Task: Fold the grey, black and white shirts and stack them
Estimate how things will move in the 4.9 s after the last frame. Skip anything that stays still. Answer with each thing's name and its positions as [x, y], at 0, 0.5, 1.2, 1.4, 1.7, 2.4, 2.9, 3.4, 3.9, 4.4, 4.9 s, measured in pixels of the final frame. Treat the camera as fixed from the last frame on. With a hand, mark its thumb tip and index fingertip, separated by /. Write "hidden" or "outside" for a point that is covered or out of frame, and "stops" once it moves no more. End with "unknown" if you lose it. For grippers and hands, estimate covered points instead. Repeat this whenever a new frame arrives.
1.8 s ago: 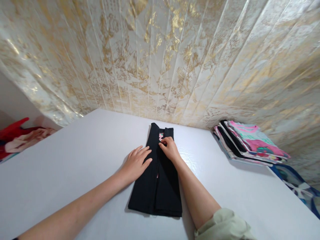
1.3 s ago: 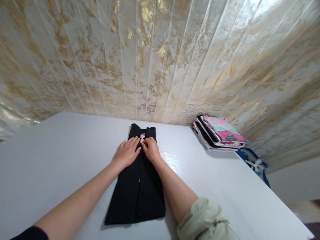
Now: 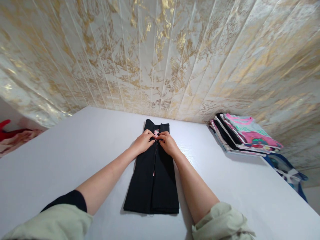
left hand: [154, 141]/[157, 139] [154, 141]/[155, 140] [153, 143]/[156, 141] [150, 147]/[156, 144] [143, 162]/[152, 159] [147, 181]/[154, 183] [147, 184]/[153, 177] [146, 216]/[149, 212] [149, 168]/[154, 169] [153, 148]/[162, 144] [153, 149]/[161, 144]
right hand: [161, 142]/[156, 140] [161, 142]/[158, 141] [156, 145]/[154, 137] [156, 153]/[155, 141] [160, 174]/[154, 166] [165, 191]/[156, 186] [168, 197]/[156, 197] [160, 216]/[156, 210] [159, 211]/[157, 213] [159, 207]/[156, 209] [157, 215]/[155, 216]

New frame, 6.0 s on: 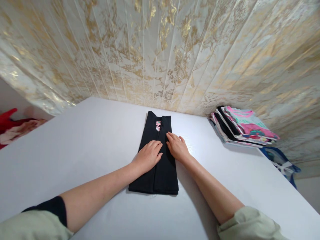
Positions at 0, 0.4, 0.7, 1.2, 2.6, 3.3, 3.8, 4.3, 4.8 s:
right hand: [168, 142]/[165, 134] [156, 132]/[154, 129] [149, 128]/[149, 122] [146, 120]/[148, 115] [165, 123]/[166, 118] unknown

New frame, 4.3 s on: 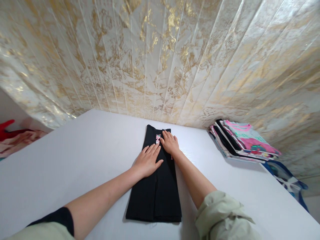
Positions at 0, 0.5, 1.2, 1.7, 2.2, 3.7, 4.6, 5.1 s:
left hand: [162, 160]/[161, 148] [155, 151]/[153, 141] [152, 135]/[154, 132] [152, 133]/[152, 128] [153, 133]/[151, 127] [170, 222]/[171, 187] [153, 215]/[156, 202] [150, 225]/[160, 209]
right hand: [161, 138]/[163, 132] [162, 154]/[165, 144] [164, 143]/[166, 136] [164, 136]/[168, 130] [163, 137]/[167, 131] [177, 195]/[170, 182] [184, 198]/[175, 186] [184, 212]/[173, 207]

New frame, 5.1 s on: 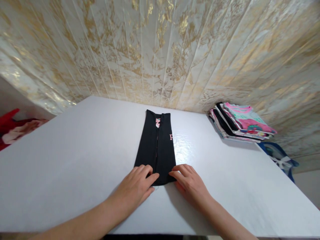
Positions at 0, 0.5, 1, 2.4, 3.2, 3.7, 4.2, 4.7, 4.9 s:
black Pink Panther T-shirt: [157, 149] [157, 144] [157, 141] [158, 146] [158, 145] [158, 145] [158, 145] [160, 163] [162, 172]
left hand: [151, 188]/[159, 177] [155, 173]/[157, 173] [149, 172]/[154, 162] [152, 179]/[158, 174] [154, 176]/[156, 174] [155, 175]/[158, 173] [155, 177]/[157, 176] [155, 206]/[156, 210] [158, 213]/[161, 222]
right hand: [180, 178]/[170, 175] [172, 178]/[166, 169] [171, 164]/[168, 165] [163, 176]/[161, 180] [164, 178]/[160, 177] [165, 177]/[161, 176] [165, 177]/[160, 175] [170, 203]/[163, 206] [174, 213]/[167, 215]

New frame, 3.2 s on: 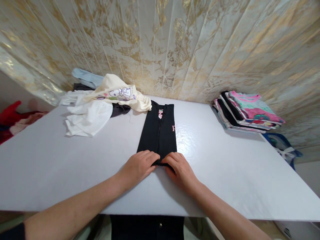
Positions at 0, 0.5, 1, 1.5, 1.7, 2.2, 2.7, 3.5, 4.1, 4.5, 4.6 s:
black Pink Panther T-shirt: [159, 135] [159, 135] [160, 135] [161, 153] [163, 161] [165, 137] [163, 138] [163, 136] stops
left hand: [155, 165]/[158, 163] [156, 164]/[160, 162] [157, 166]/[159, 165] [157, 192]/[157, 196] [159, 199]/[162, 206] [169, 115]/[169, 117] [166, 117]/[167, 118] [153, 116]/[151, 116] stops
right hand: [166, 167]/[161, 166] [166, 166]/[162, 165] [166, 166]/[161, 164] [171, 190]/[164, 192] [175, 199]/[168, 200] [177, 118]/[175, 115] [177, 119]/[176, 114] [179, 119]/[178, 115] [179, 119]/[179, 119] stops

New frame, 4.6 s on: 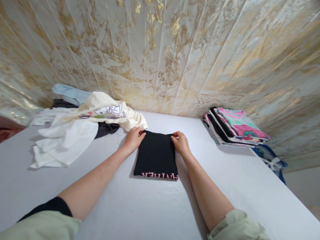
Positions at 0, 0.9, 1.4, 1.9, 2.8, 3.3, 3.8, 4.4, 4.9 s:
black Pink Panther T-shirt: [157, 156] [156, 158] [166, 123] [159, 156] stops
left hand: [144, 134]/[144, 133] [144, 136]/[144, 135] [149, 112]/[149, 111] [131, 167]/[140, 167] [136, 172]/[140, 174] [134, 174]/[140, 175] [143, 170]/[144, 168] [148, 171]/[150, 165] [150, 177]/[150, 169]
right hand: [172, 137]/[173, 136] [172, 140]/[173, 141] [189, 120]/[187, 118] [193, 174]/[184, 172] [174, 166]/[177, 171] [173, 170]/[169, 166] [173, 170]/[170, 168] [171, 172]/[166, 165] [168, 173]/[166, 169]

